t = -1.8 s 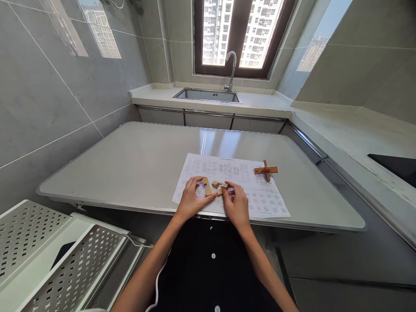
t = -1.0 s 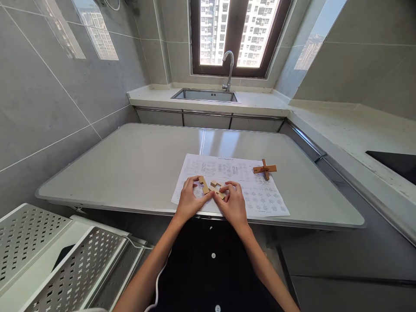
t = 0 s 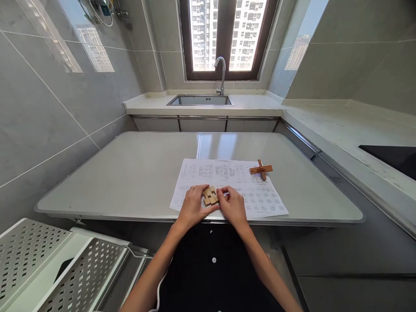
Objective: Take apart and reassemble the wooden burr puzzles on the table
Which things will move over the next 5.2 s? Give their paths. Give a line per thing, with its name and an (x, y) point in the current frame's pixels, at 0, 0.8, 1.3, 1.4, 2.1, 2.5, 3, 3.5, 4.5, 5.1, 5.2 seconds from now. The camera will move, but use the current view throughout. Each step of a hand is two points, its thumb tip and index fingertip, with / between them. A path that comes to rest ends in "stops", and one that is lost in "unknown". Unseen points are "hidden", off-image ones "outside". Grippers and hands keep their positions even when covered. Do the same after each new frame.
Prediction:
short pale notched wooden puzzle block: (207, 194) (192, 182) (187, 166) (187, 167) (184, 166) stops
short pale notched wooden puzzle block: (213, 199) (198, 182) (192, 166) (192, 167) (188, 165) (187, 164) (189, 164) stops
short pale notched wooden puzzle block: (212, 192) (195, 179) (189, 163) stops
flat brown notched wooden slat: (261, 169) (261, 169) (261, 169) (261, 169) (259, 167) (258, 167) (239, 175) (224, 195) (219, 195) stops
flat brown notched wooden slat: (262, 170) (262, 170) (262, 170) (262, 170) (259, 165) (258, 165) (239, 177) (224, 193) (217, 193) stops
flat brown slotted wooden slat: (263, 173) (263, 173) (263, 173) (263, 173) (261, 170) (260, 170) (240, 179) (225, 196) (219, 193) stops
left hand: (219, 206)/(211, 187) (203, 186)/(196, 174) (196, 167)/(189, 160) (196, 168)/(189, 161) (192, 166)/(187, 158) (190, 165)/(186, 159) (199, 169)/(199, 164) (224, 214)/(228, 182) (222, 209)/(218, 183) (223, 214)/(219, 185) (223, 215)/(219, 185)
right hand: (218, 189)/(218, 195) (217, 190)/(217, 199) (216, 192)/(216, 200) (215, 192)/(215, 199) (256, 162)/(251, 168) (256, 163)/(257, 168) (236, 181)/(237, 190) (225, 200)/(228, 210) (227, 194)/(225, 194) (227, 196)/(225, 197) (227, 196)/(225, 198)

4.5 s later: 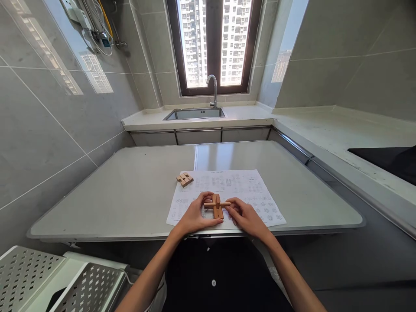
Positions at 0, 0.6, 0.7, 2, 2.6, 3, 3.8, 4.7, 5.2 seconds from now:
flat brown notched wooden slat: (218, 208) (219, 210) (219, 210) (196, 196) (197, 199) (188, 187) stops
flat brown slotted wooden slat: (218, 205) (219, 206) (219, 206) (216, 208) (216, 209) (217, 209) (216, 209) (216, 213) (216, 213)
left hand: (222, 223)/(216, 195) (223, 228)/(217, 198) (223, 229)/(218, 198) (202, 204)/(192, 188) (200, 204)/(200, 191) (189, 198)/(193, 192) (207, 213)/(209, 211) stops
right hand: (226, 206)/(224, 207) (226, 208)/(224, 210) (225, 209)/(224, 211) (224, 209)/(223, 210) (225, 210)/(223, 211) (226, 210)/(224, 210) (225, 211)/(224, 212) (219, 225)/(213, 206) (220, 220)/(214, 211)

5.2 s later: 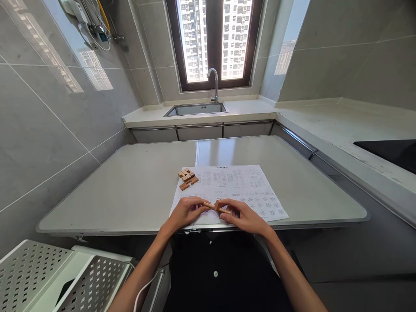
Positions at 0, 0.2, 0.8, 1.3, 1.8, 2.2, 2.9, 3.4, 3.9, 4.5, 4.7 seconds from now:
flat brown notched wooden slat: (213, 206) (213, 207) (212, 208) (211, 209) (207, 200) (205, 192) (204, 191) (202, 188) (206, 201) (211, 204) (212, 206)
flat brown slotted wooden slat: (217, 208) (218, 209) (218, 211) (217, 213) (217, 205) (214, 192) (216, 190) (223, 184) (215, 192) (212, 195) (211, 198)
left hand: (209, 208)/(212, 206) (209, 208)/(212, 208) (210, 209)/(212, 210) (209, 210)/(213, 212) (204, 200)/(208, 204) (198, 193)/(199, 204) (198, 192)/(199, 204) (193, 189)/(195, 200) (199, 195)/(198, 202) (202, 198)/(198, 204) (206, 201)/(203, 198)
right hand: (221, 215)/(215, 206) (222, 214)/(214, 206) (223, 218)/(215, 208) (223, 219)/(211, 209) (218, 202)/(211, 201) (216, 190)/(207, 189) (217, 187)/(206, 183) (222, 179)/(212, 181) (218, 191)/(215, 189) (217, 195)/(214, 194) (217, 196)/(213, 197)

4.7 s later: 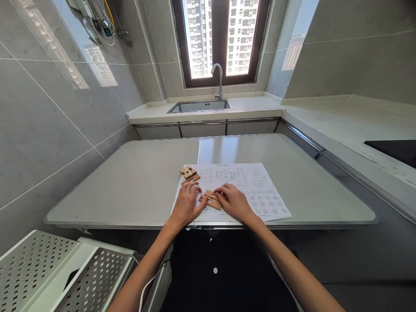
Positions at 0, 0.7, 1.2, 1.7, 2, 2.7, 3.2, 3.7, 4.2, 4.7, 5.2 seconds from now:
flat brown notched wooden slat: (213, 203) (207, 201) (193, 188) stops
flat brown slotted wooden slat: (212, 195) (208, 194) (194, 182) stops
left hand: (207, 198)/(204, 194) (210, 203)/(207, 193) (196, 191)/(194, 186) (201, 196)/(202, 191) (204, 200)/(205, 200) stops
right hand: (218, 194)/(214, 194) (221, 192)/(217, 187) (220, 194)/(216, 190) (223, 198)/(219, 194) (238, 193)/(236, 195) (238, 195)/(236, 198) stops

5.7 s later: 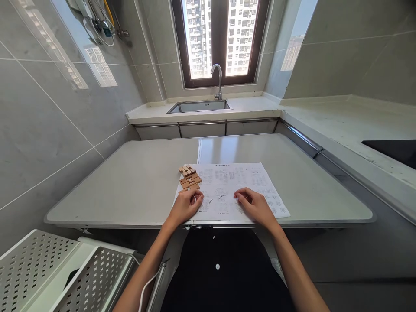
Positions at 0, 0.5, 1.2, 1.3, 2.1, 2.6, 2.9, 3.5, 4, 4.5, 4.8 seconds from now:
short pale notched wooden puzzle block: (184, 171) (184, 171) hidden hidden (188, 163) (225, 202) (229, 202) (223, 201) (220, 203) (217, 198) (215, 196)
short pale notched wooden puzzle block: (190, 171) (190, 171) hidden hidden (195, 162) (236, 201) (237, 202) (235, 197) (237, 204) (236, 202) (237, 200)
short pale notched wooden puzzle block: (187, 170) (187, 170) hidden hidden (192, 162) (230, 201) (234, 201) (228, 201) stops
left hand: (203, 197)/(203, 199) (205, 193)/(205, 195) (195, 168)/(192, 165) (194, 167)/(191, 165) (201, 165)/(199, 159) (238, 209)/(241, 193) (240, 212)/(240, 192) (236, 216)/(231, 190) (228, 217)/(224, 192) (225, 211)/(218, 185) (224, 209)/(216, 188)
right hand: (238, 195)/(235, 198) (238, 194)/(234, 197) (238, 193)/(234, 196) (238, 193)/(234, 196) (239, 193)/(234, 197) (239, 193)/(235, 197) (239, 193)/(237, 194) (233, 202)/(231, 192) (231, 214)/(229, 193) (231, 210)/(231, 193) (233, 209)/(233, 193)

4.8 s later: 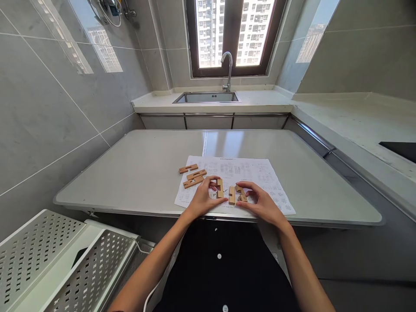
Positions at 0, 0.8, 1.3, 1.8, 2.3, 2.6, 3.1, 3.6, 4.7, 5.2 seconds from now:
short pale notched wooden puzzle block: (220, 188) (219, 190) (222, 197) (221, 207) (219, 213) (219, 214) (219, 214) (219, 212) (215, 191) (214, 191)
short pale notched wooden puzzle block: (242, 193) (242, 193) (231, 192) (229, 206) (228, 220) (228, 222) (228, 222) (228, 221) (229, 197) (232, 197)
left hand: (228, 201)/(221, 180) (227, 201)/(222, 181) (229, 210)/(228, 188) (227, 224)/(231, 188) (225, 234)/(235, 196) (224, 235)/(234, 195) (223, 237)/(235, 196) (224, 233)/(235, 196) (223, 195)/(224, 183) (215, 186)/(219, 178)
right hand: (237, 202)/(237, 186) (238, 202)/(241, 184) (230, 206)/(229, 183) (228, 221)/(220, 195) (229, 235)/(215, 208) (228, 239)/(215, 213) (225, 240)/(218, 213) (224, 237)/(224, 214) (233, 189)/(234, 185) (230, 195)/(231, 191)

